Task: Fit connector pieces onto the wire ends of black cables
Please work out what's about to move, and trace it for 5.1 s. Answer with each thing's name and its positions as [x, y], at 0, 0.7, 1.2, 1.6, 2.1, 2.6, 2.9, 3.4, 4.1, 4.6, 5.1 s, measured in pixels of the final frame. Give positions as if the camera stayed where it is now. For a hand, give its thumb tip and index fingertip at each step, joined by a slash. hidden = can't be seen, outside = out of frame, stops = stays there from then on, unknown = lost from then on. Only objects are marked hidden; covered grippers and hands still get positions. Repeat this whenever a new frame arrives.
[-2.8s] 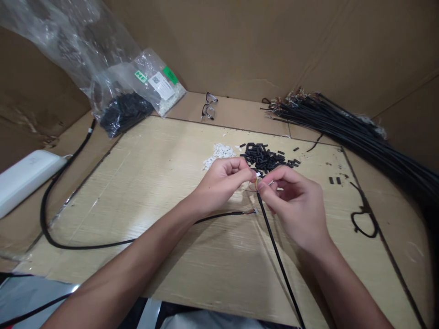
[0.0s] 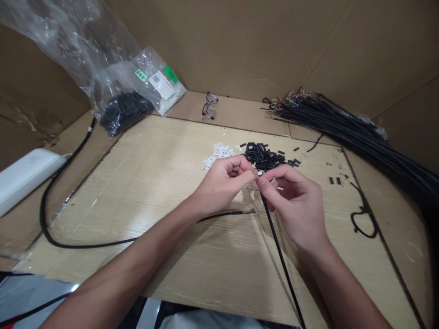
small white connector: [260, 173] [253, 163] [254, 163] [256, 163] [259, 165] [261, 166] [262, 167] stops
left hand: [259, 173]/[251, 181] [249, 164]/[248, 171] [251, 163]/[250, 170] [251, 164]/[250, 171] [259, 165]/[253, 174] [263, 167]/[256, 178] [265, 172]/[257, 178] [264, 173]/[258, 175] [273, 173]/[261, 177] [276, 174]/[260, 178] [263, 172]/[257, 177]
right hand: [259, 179]/[261, 185] [264, 175]/[263, 176] [263, 172]/[268, 174] [264, 173]/[267, 174] [270, 176]/[271, 180] [272, 172]/[271, 178] [267, 171]/[269, 177] [264, 174]/[264, 179] [263, 172]/[265, 179] [260, 175]/[264, 183] [260, 174]/[265, 179]

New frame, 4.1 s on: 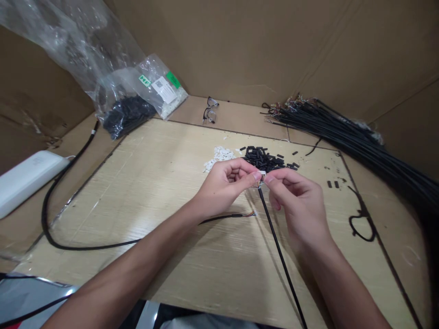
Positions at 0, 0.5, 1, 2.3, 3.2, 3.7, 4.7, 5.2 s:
left hand: [272, 176]/[261, 180] [275, 178]/[260, 182] [262, 175]/[257, 180] [263, 173]/[256, 183] [270, 173]/[256, 184] [264, 174]/[257, 183] stops

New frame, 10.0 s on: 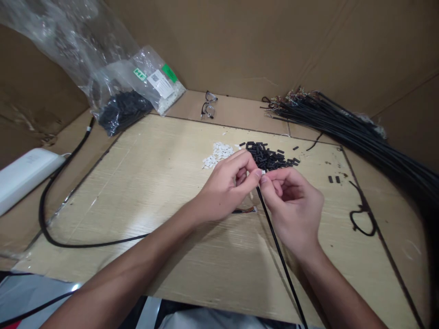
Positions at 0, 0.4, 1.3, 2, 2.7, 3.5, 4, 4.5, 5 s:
small white connector: [263, 172] [265, 168] [264, 169] [265, 170] [262, 165] [258, 161] [261, 163] [263, 167] [264, 166]
left hand: [261, 170]/[250, 182] [264, 167]/[255, 174] [263, 172]/[259, 174] [265, 172]/[255, 179] [270, 167]/[254, 172] [265, 164]/[253, 169] [264, 166]/[255, 171] [267, 168]/[257, 176] [265, 167]/[261, 174]
right hand: [261, 177]/[265, 183] [263, 171]/[264, 178] [262, 170]/[264, 177] [267, 173]/[267, 179] [268, 174]/[267, 182] [261, 177]/[264, 176] [262, 173]/[264, 176] [257, 173]/[260, 180] [257, 171]/[255, 176]

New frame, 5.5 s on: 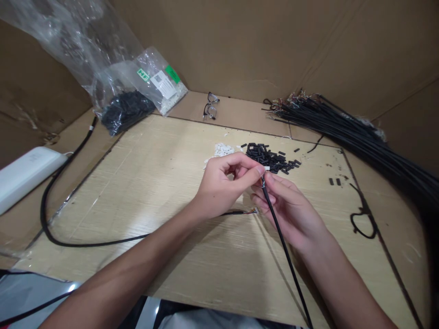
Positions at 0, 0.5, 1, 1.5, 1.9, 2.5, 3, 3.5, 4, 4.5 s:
right hand: [259, 173]/[255, 180] [260, 175]/[255, 180] [260, 176]/[258, 179] [262, 176]/[256, 178] [260, 176]/[257, 178] [258, 175]/[253, 180] [262, 175]/[262, 177] [261, 174]/[265, 179] [261, 174]/[265, 178] [260, 175]/[261, 179]

